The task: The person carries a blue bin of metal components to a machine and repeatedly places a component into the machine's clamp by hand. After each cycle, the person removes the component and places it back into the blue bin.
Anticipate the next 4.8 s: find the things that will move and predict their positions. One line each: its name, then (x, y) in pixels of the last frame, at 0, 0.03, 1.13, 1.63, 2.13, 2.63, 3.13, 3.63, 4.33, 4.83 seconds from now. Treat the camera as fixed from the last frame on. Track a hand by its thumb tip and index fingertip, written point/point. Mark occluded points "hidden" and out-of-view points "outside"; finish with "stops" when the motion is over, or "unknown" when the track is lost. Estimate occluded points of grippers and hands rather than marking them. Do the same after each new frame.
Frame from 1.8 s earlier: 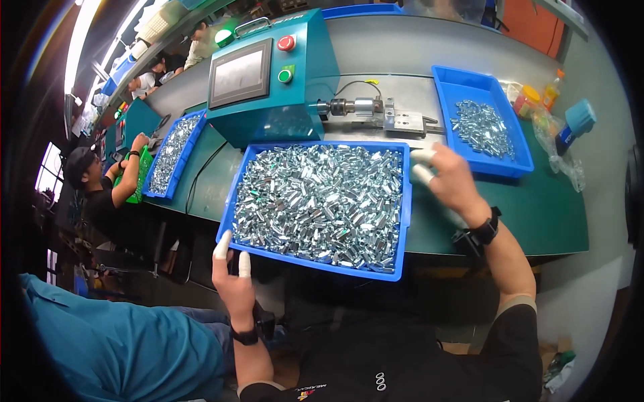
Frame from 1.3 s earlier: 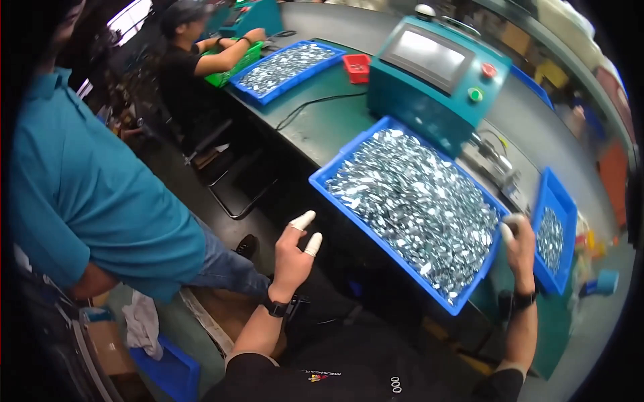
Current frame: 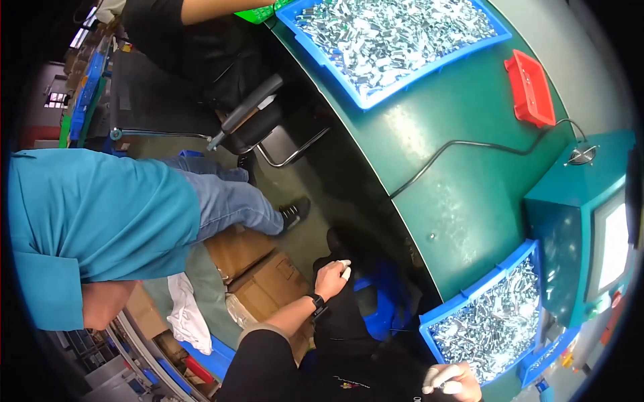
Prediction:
large blue bin full of metal components: (489, 320) (489, 320) (489, 320) (482, 325) (479, 323) (463, 326) (464, 318) (455, 323) (459, 322) (393, 311)
left hand: (350, 268)/(350, 262) (349, 271)/(349, 265) (416, 292)/(421, 271) (458, 272)/(449, 261) (457, 273)/(447, 265) (419, 281)/(409, 275) (429, 253)/(435, 276) (394, 275)/(406, 293) (410, 272)/(413, 272) (301, 275)/(326, 275)
right hand: (443, 384)/(435, 385) (442, 385)/(433, 384) (502, 359)/(512, 352) (499, 357)/(494, 359) (501, 352)/(495, 355) (499, 347)/(492, 351) (504, 343)/(493, 348) (510, 334)/(499, 340) (512, 335)/(501, 343) (491, 302)/(487, 315)

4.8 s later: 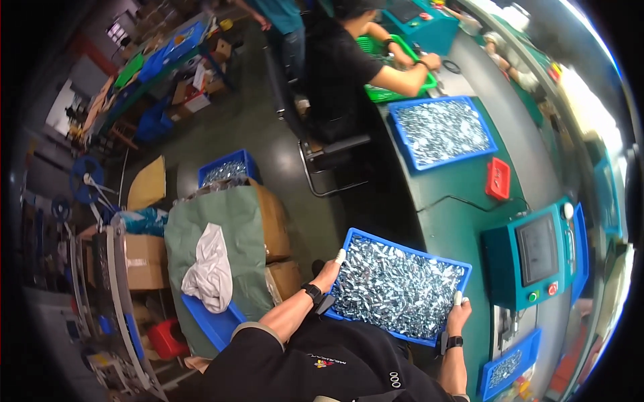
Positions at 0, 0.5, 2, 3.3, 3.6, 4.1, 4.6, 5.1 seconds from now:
large blue bin full of metal components: (395, 287) (291, 239) (240, 117) (246, 64) (245, 54) (255, 46) (267, 33) (274, 23)
left hand: (341, 251)/(350, 261) (229, 236)/(250, 240) (186, 130)/(206, 135) (226, 52)/(235, 63) (239, 39)/(245, 50) (254, 31)/(257, 42) (277, 20)/(276, 31) (281, 12)/(280, 21)
right hand: (459, 292)/(455, 304) (359, 203)/(365, 214) (289, 93)/(293, 101) (282, 72)/(278, 79) (273, 68)/(266, 74) (277, 60)/(269, 65) (276, 48)/(269, 51) (287, 40)/(279, 42)

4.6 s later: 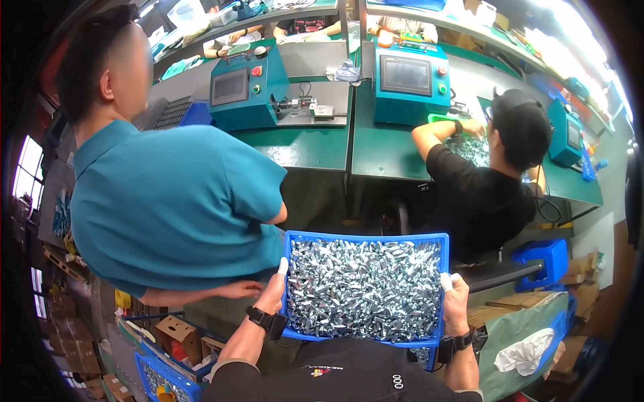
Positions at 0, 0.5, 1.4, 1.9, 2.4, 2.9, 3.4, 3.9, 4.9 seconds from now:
large blue bin full of metal components: (363, 288) (348, 272) (278, 253) (254, 269) (258, 286) (250, 289) (244, 289) (251, 199) (229, 175)
left hand: (284, 261)/(304, 268) (268, 245)/(289, 256) (203, 266)/(231, 272) (183, 279)/(209, 287) (187, 293)/(209, 297) (170, 286)/(194, 293) (163, 274)/(189, 277) (188, 191)/(208, 204) (187, 170)/(200, 179)
right hand: (442, 275)/(443, 287) (433, 257)/(437, 269) (377, 192)/(375, 198) (353, 207)/(350, 212) (352, 226)/(346, 227) (342, 238)/(351, 250) (344, 243)/(352, 257) (328, 175)/(331, 183) (285, 158)/(286, 163)

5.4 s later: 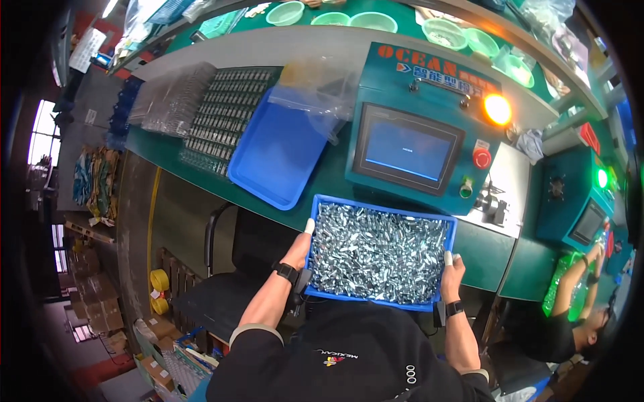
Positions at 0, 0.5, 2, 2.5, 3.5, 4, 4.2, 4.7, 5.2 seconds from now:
empty shallow blue tray: (281, 149) (281, 149) (281, 152) (247, 170) (227, 125) stops
left hand: (312, 220)/(328, 235) (304, 222)/(323, 234) (275, 195)/(278, 199) (243, 219)/(247, 221) (213, 201)/(218, 206) (306, 278)/(315, 274) (314, 278)/(322, 271) (302, 275)/(297, 259) (297, 259)/(298, 254)
right hand: (449, 253)/(449, 263) (447, 254)/(447, 265) (449, 254)/(446, 263) (450, 251)/(448, 261) (453, 262)/(449, 267) (449, 263)/(449, 255) (450, 253)/(444, 254) (434, 252)/(429, 257) (449, 264)/(443, 270)

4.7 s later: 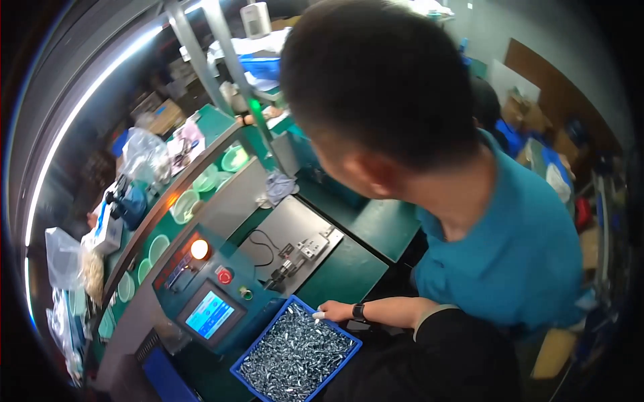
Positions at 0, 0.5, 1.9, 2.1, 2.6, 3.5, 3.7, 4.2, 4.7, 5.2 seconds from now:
teal testing machine with touchscreen and clamp: (209, 296) (209, 296) (213, 283) (210, 288) (223, 292) (224, 287) (221, 294) (210, 305) (195, 306) (193, 305)
left hand: outside outside (191, 337)/(203, 324) (193, 336)/(204, 324) (194, 330)/(208, 319) (192, 324)/(202, 314) (193, 329)/(203, 320) (194, 344)/(199, 336) (185, 351)/(189, 344) (180, 354)/(186, 347)
right hand: (314, 315)/(323, 317) (331, 305)/(338, 309) (245, 272)/(243, 265) (250, 261)/(248, 259) (260, 251)/(256, 260) (262, 254)/(257, 262) (257, 257)/(250, 269) (241, 266)/(237, 271) (222, 276)/(220, 269) (218, 280)/(218, 270)

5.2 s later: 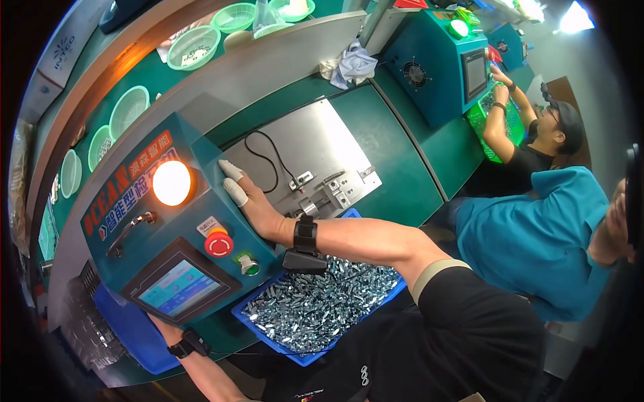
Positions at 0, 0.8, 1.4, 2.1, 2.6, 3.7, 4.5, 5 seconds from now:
large blue bin full of metal components: (320, 296) (320, 296) (320, 296) (320, 296) (318, 290) (325, 290) (331, 295) (336, 297)
black power cable: (287, 112) (301, 109) (272, 54) (292, 66) stops
left hand: (146, 298)/(151, 283) (182, 317)/(160, 306) (184, 324)/(155, 311) (193, 338)/(199, 331) (249, 327)/(251, 326) (254, 317)/(234, 310) (270, 279)/(247, 264) (285, 305)/(263, 292)
right hand: (227, 186)/(223, 164) (345, 95)/(342, 92) (313, 61)/(312, 57) (382, 210)/(381, 197) (379, 242)/(380, 243) (374, 236)/(375, 240) (374, 236)/(374, 239) (384, 230)/(382, 228)

